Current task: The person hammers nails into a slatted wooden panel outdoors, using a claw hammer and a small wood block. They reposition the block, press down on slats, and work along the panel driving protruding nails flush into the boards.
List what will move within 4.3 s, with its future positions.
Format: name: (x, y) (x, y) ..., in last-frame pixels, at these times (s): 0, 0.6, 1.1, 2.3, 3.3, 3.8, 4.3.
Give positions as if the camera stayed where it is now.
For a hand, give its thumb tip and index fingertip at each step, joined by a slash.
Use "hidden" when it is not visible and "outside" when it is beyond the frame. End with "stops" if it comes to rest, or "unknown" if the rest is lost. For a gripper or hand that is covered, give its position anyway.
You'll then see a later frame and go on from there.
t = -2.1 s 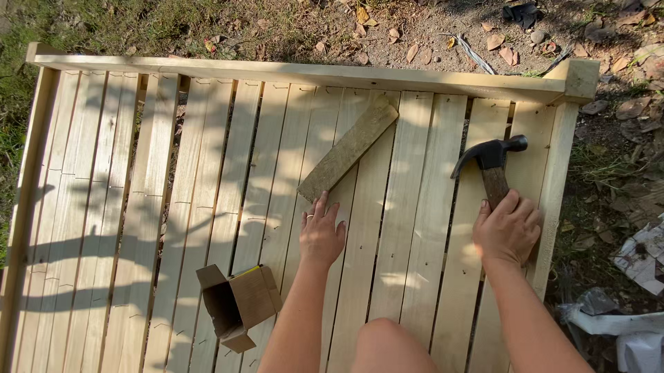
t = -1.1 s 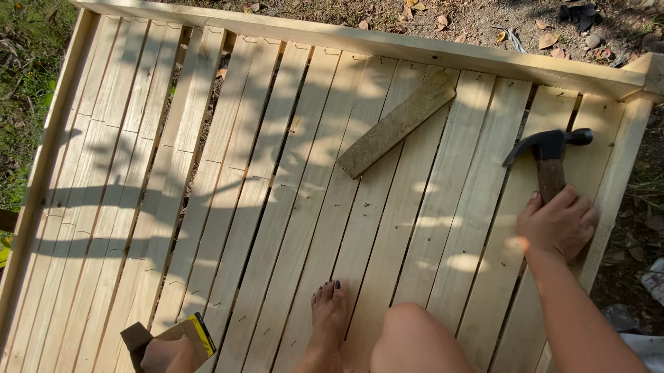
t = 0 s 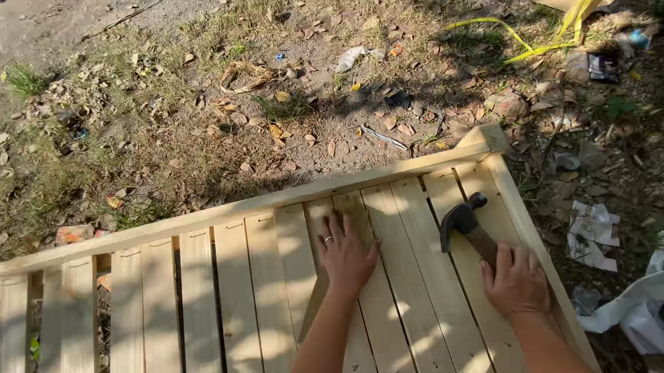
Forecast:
claw hammer with wooden handle: (480, 240) (497, 250) (464, 242) (500, 256) (512, 276) (588, 303) (602, 305)
small wood block: (330, 271) (352, 253) (340, 265) (437, 247) (516, 281) (484, 238) (479, 234)
left hand: (374, 244)/(341, 213) (371, 260)/(342, 220) (326, 321)/(301, 288) (423, 289)/(395, 256) (552, 332)/(510, 271) (445, 220)/(465, 211) (449, 214)/(464, 209)
right hand: (483, 262)/(500, 243) (501, 274)/(515, 250) (477, 272)/(485, 250) (502, 275)/(491, 277) (526, 303)/(499, 286) (576, 322)/(531, 299) (597, 328)/(562, 302)

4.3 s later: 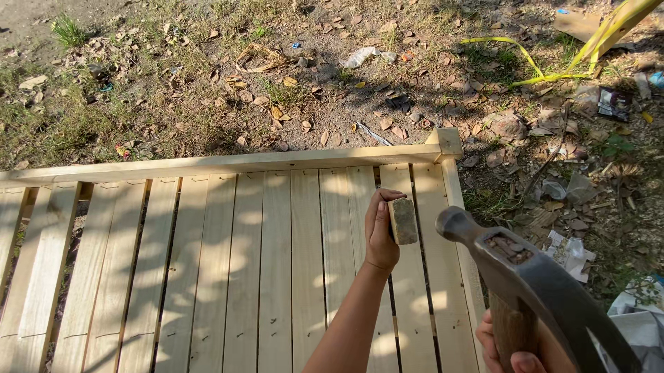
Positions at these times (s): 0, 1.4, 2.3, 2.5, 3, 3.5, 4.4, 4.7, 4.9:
claw hammer with wooden handle: (519, 316) (483, 219) (438, 202) (425, 200) (434, 199) (443, 194) (438, 193) (423, 196) (478, 227)
small wood block: (403, 221) (391, 207) (385, 200) (384, 198) (385, 190) (395, 193) (391, 197) (388, 196) (384, 207)
left hand: (384, 200)/(402, 200) (358, 193)/(384, 196) (362, 191)/(379, 192) (360, 188)/(379, 194) (360, 184)/(382, 190) (367, 182)/(384, 195) (366, 184)/(382, 196) (364, 182)/(382, 194) (361, 193)/(377, 198)
right hand: (503, 333)/(489, 310) (457, 242)/(453, 236) (428, 212)/(433, 217) (417, 211)/(427, 211) (421, 208)/(432, 210) (431, 206)/(435, 208) (427, 205)/(432, 215) (420, 205)/(426, 220) (470, 218)/(461, 233)

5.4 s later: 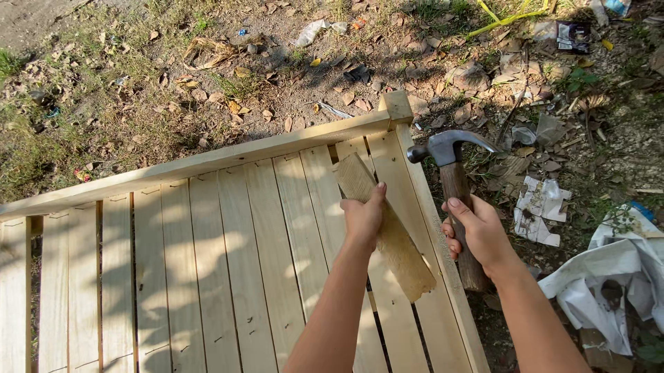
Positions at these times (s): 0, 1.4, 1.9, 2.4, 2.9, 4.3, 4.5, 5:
claw hammer with wooden handle: (458, 197) (339, 212) (339, 212) (339, 212) (339, 212) (409, 217) (421, 217) (399, 192)
small wood block: (386, 228) (353, 232) (353, 232) (353, 232) (353, 232) (372, 249) (372, 248) (251, 192)
left hand: (382, 184)/(358, 198) (322, 206)/(326, 191) (294, 194)/(297, 184) (297, 194)/(302, 179) (299, 206)/(293, 181) (401, 209)/(351, 193) (402, 209)/(353, 193) (272, 196)/(247, 144)
right hand: (453, 199)/(447, 210) (305, 305)/(298, 291) outside outside (298, 299)/(307, 299) (404, 234)/(407, 234) (408, 231)/(414, 228) (386, 215)/(391, 209)

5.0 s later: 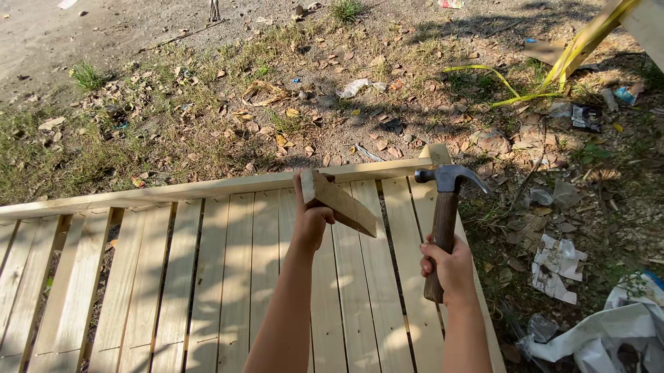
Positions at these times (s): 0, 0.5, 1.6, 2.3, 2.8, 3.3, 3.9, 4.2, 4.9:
claw hammer with wooden handle: (444, 224) (431, 227) (403, 232) (401, 239) (406, 219) (460, 204) (407, 304) (405, 259) (399, 211)
small wood block: (338, 204) (318, 211) (348, 198) (347, 197) (357, 206) (349, 206) (354, 196) (356, 175) (353, 181)
left hand: (327, 216)/(313, 170) (320, 231)/(309, 184) (370, 226)/(356, 192) (365, 230)/(348, 199) (371, 231)/(355, 201) (371, 234)/(358, 201) (367, 234)/(358, 199) (364, 216)/(355, 182) (363, 214)/(350, 182)
right hand: (424, 245)/(429, 241) (414, 252)/(420, 245) (419, 265)/(413, 262) (423, 258)/(436, 265) (422, 241)/(425, 245) (478, 231)/(467, 241) (421, 310)/(427, 284) (414, 270)/(423, 248) (412, 227)/(418, 228)

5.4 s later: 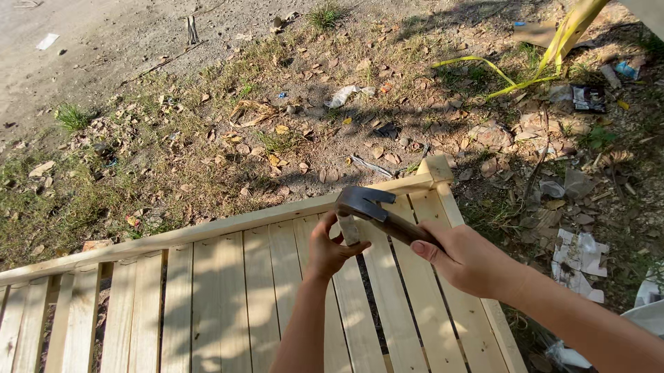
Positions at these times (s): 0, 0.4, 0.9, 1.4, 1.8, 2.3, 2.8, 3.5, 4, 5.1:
claw hammer with wooden handle: (400, 229) (403, 228) (432, 225) (444, 216) (432, 238) (436, 263) stops
small wood block: (350, 229) (357, 230) (354, 230) (335, 236) (358, 215) (345, 228) (342, 222) (347, 238) (353, 248) (351, 235)
left hand: (368, 244)/(348, 211) (374, 243)/(356, 215) (375, 234)/(350, 208) (330, 226)/(325, 239) (366, 218)/(360, 228) (344, 216)/(339, 228) (349, 216)/(344, 226) (359, 235)/(337, 217) (354, 264)/(328, 239) (369, 287)/(332, 262)
right hand: (417, 239)/(426, 239) (424, 242)/(435, 247) (450, 243)/(452, 258) (453, 224)/(449, 244) (444, 251)/(448, 260) (447, 278)/(463, 264) (382, 297)/(371, 276) (394, 284)/(373, 271) (385, 286)/(367, 275) (402, 187)/(408, 190)

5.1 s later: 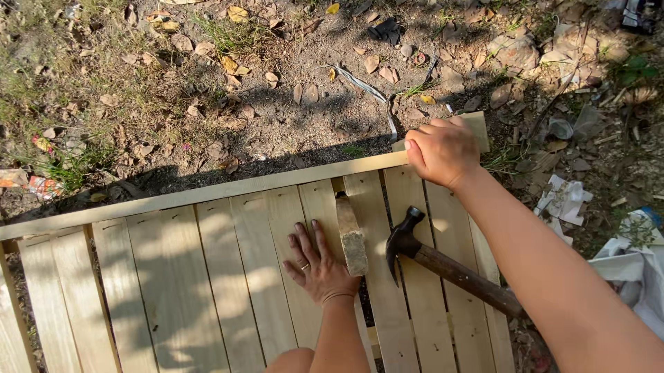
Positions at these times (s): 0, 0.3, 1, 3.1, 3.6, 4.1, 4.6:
left hand: (355, 252)/(313, 223) (355, 252)/(314, 226) (354, 252)/(309, 231) (336, 259)/(296, 264) (341, 258)/(300, 263) (345, 257)/(304, 264) (350, 261)/(307, 266)

